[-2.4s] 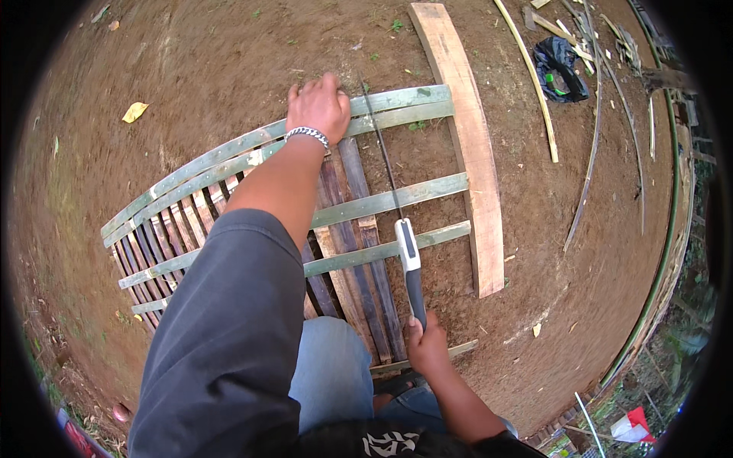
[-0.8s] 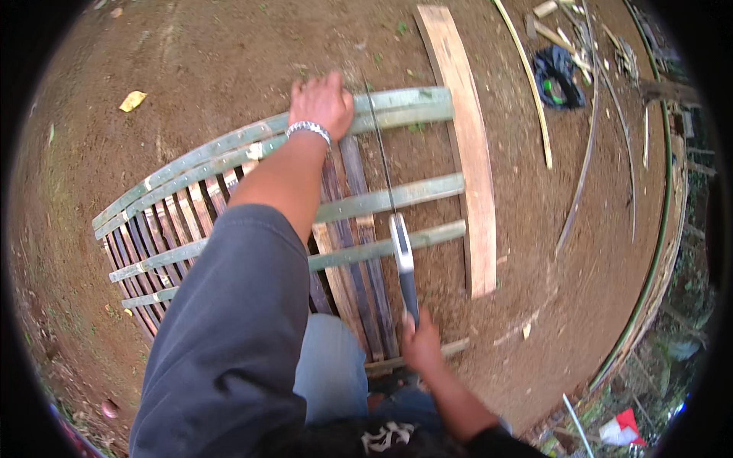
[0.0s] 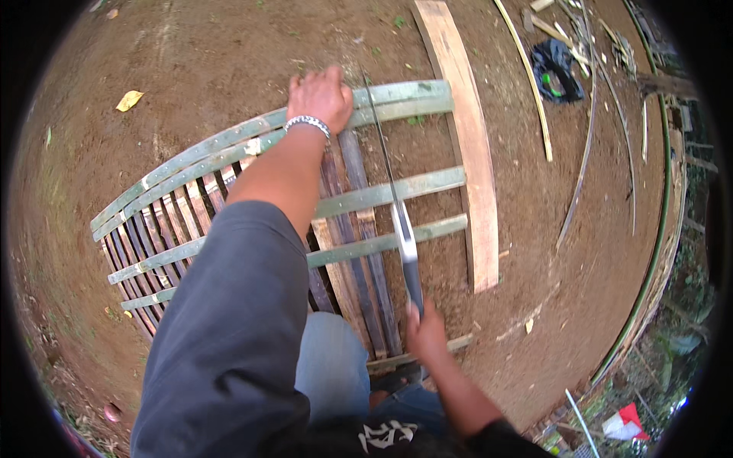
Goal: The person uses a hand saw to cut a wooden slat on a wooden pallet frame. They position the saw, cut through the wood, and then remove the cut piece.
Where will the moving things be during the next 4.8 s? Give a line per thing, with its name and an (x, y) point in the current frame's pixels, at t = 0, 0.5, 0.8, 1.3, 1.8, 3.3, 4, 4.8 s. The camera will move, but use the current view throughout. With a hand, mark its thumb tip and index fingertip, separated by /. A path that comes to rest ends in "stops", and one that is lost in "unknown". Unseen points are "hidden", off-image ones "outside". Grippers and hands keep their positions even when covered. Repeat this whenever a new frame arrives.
hand saw with white and grey handle: (403, 226) (380, 135) (399, 214) (378, 131) (390, 191) (385, 174) (382, 151) (393, 224)
right hand: (406, 301)/(415, 301) (396, 225)/(403, 232) (406, 291)/(413, 294) (394, 231)/(401, 237) (399, 280)/(407, 280) (394, 264)/(400, 266) (395, 261)/(402, 262) (398, 298)/(407, 301)

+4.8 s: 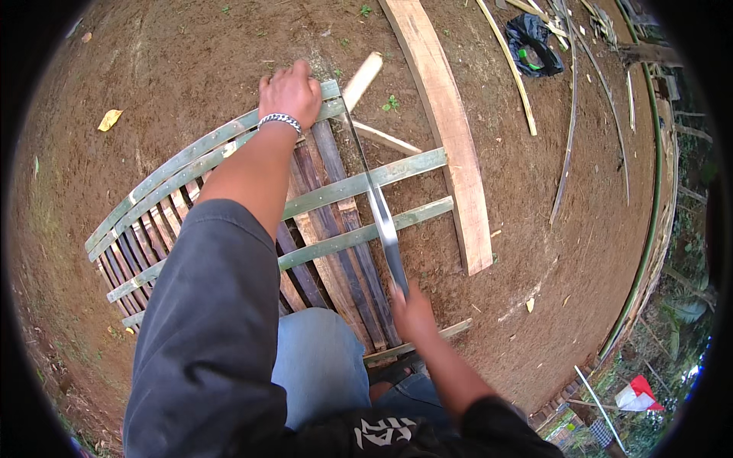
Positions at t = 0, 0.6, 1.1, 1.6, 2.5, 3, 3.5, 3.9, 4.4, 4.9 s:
hand saw with white and grey handle: (380, 212) (422, 252) (479, 211) stops
short bamboo slat piece: (362, 80) (362, 80) (362, 80) (362, 80) (362, 80) (394, 94) (425, 111) (476, 88) (574, 173) hidden
short bamboo slat piece: (386, 139) (386, 139) (386, 139) (350, 119) (367, 159) (407, 126) (413, 123) (490, 107) (567, 174) hidden
right hand: (392, 287)/(402, 289) (412, 319)/(416, 321) (450, 286)/(473, 277) (343, 125)/(347, 114) (383, 142)/(376, 139) (337, 131)/(342, 123) (431, 86)/(430, 96) (530, 96)/(522, 98) (601, 165)/(596, 167) (549, 223)/(564, 200)

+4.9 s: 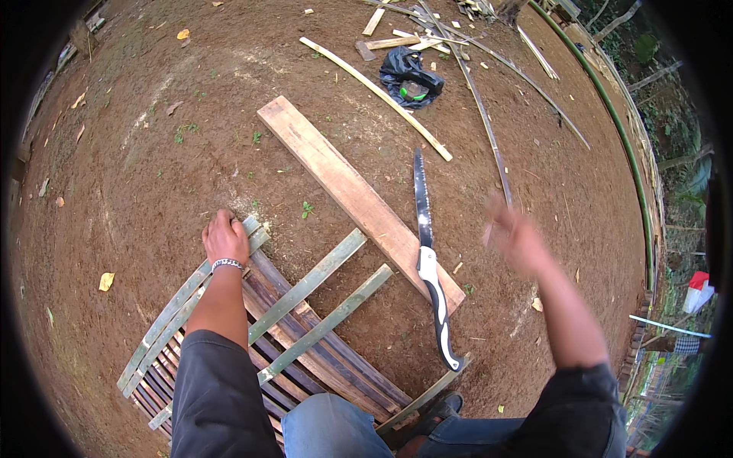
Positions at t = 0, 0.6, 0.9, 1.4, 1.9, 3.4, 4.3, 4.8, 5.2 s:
hand saw with white and grey handle: (427, 262) (427, 262) (425, 260) (440, 265) (374, 336) (369, 345) (354, 323) (367, 340) (373, 349)
left hand: (233, 222)/(230, 219) (296, 291)/(269, 275) (304, 296)/(282, 276) (305, 292)/(290, 274) (306, 287)/(299, 269) stops
right hand: (484, 234)/(491, 203) (462, 403)/(464, 375) (436, 343)/(448, 311) (450, 349)/(458, 328) (423, 387)/(422, 363) (416, 385)/(414, 365) (406, 375)/(403, 354) (411, 385)/(409, 365) (411, 389)/(409, 368)

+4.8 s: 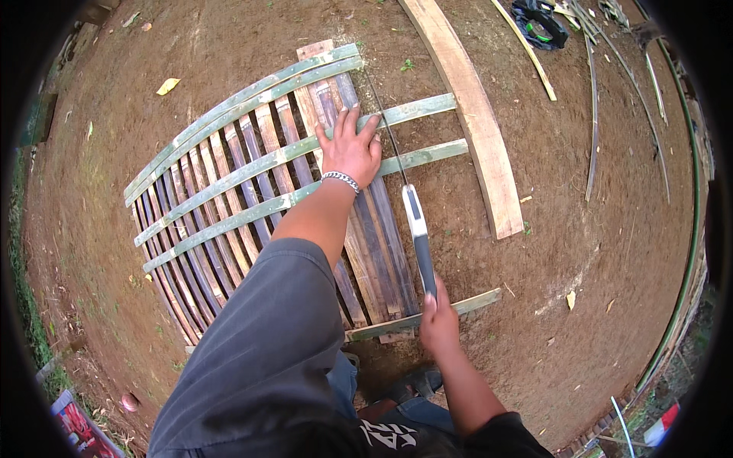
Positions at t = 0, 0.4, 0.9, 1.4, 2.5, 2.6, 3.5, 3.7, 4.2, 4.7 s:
hand saw with white and grey handle: (413, 207) (415, 221) (402, 176) (413, 188) (401, 180) (415, 220) (395, 151) (417, 230) (392, 152) (405, 211)
left hand: (373, 137)/(374, 115) (372, 139)/(373, 117) (370, 139)/(371, 117) (369, 138)/(366, 112) (368, 140)/(364, 113) (372, 137)/(368, 111) (369, 139)/(363, 113) (365, 139)/(359, 111) stops
right hand: (428, 294)/(437, 270) (425, 299)/(435, 275) (420, 266)/(430, 242) (430, 276)/(437, 252) (419, 273)/(427, 253) (428, 306)/(437, 285) (414, 250)/(423, 235) (426, 310)/(434, 292) (412, 257)/(420, 243) (416, 302)/(427, 284)

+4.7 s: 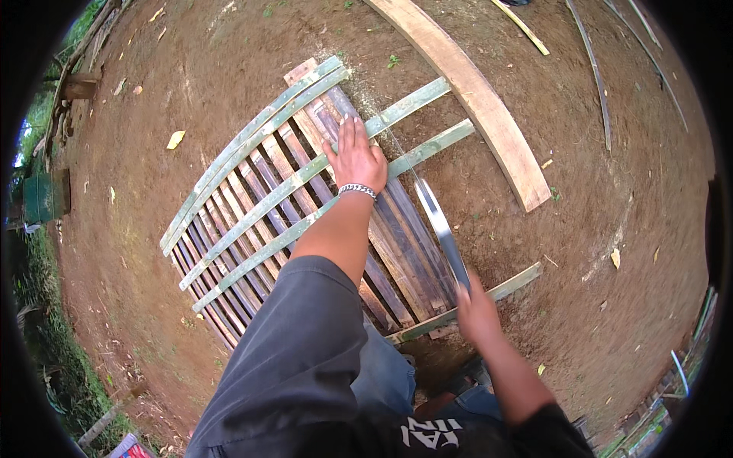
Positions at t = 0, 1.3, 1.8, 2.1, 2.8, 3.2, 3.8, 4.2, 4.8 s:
hand saw with white and grey handle: (429, 204) (443, 226) (425, 179) (427, 181) (443, 211) (441, 209) (469, 260) (473, 257) (458, 258)
right hand: (458, 293)/(466, 272) (473, 299)/(480, 282) (465, 280)/(471, 263) (466, 282)/(474, 263) (472, 298)/(478, 282) (470, 288)/(476, 272) (483, 319)/(488, 305) (489, 333)/(495, 319) (477, 336)/(483, 320)

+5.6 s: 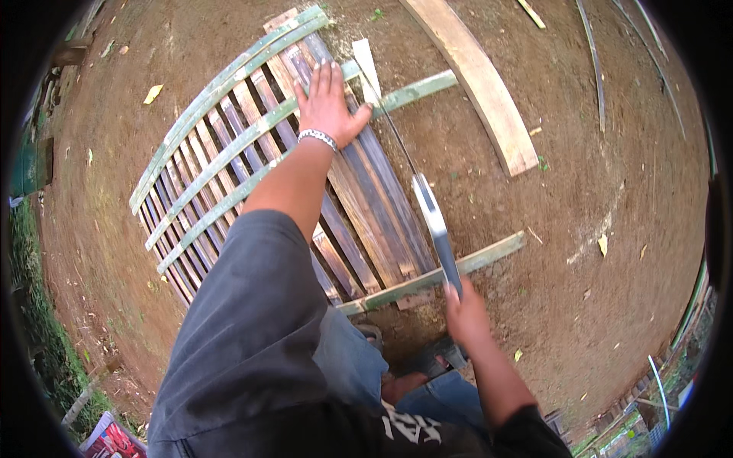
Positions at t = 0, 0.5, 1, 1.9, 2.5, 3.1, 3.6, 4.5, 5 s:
hand saw with white and grey handle: (426, 200) (425, 204) (423, 197) (418, 181) (483, 208) (550, 276) (533, 295) (437, 243) (456, 234)
short bamboo slat piece: (419, 89) (419, 89) (419, 89) (419, 89) (419, 89) (419, 177) (450, 137) (346, 168) (356, 208)
left hand: (366, 106)/(335, 66) (365, 109)/(335, 68) (363, 106)/(338, 66) (354, 107)/(335, 71) (364, 105)/(345, 67) (411, 163)/(428, 146) (441, 132)/(443, 125) (338, 136)/(357, 143) (326, 160)/(344, 167)
right hand: (444, 286)/(452, 272) (451, 286)/(459, 285) (445, 273)/(452, 272) (445, 279)/(456, 278) (490, 294)/(492, 290) (514, 351)/(509, 348) (492, 363)/(487, 361) (455, 321)/(458, 315) (459, 307)/(462, 308)

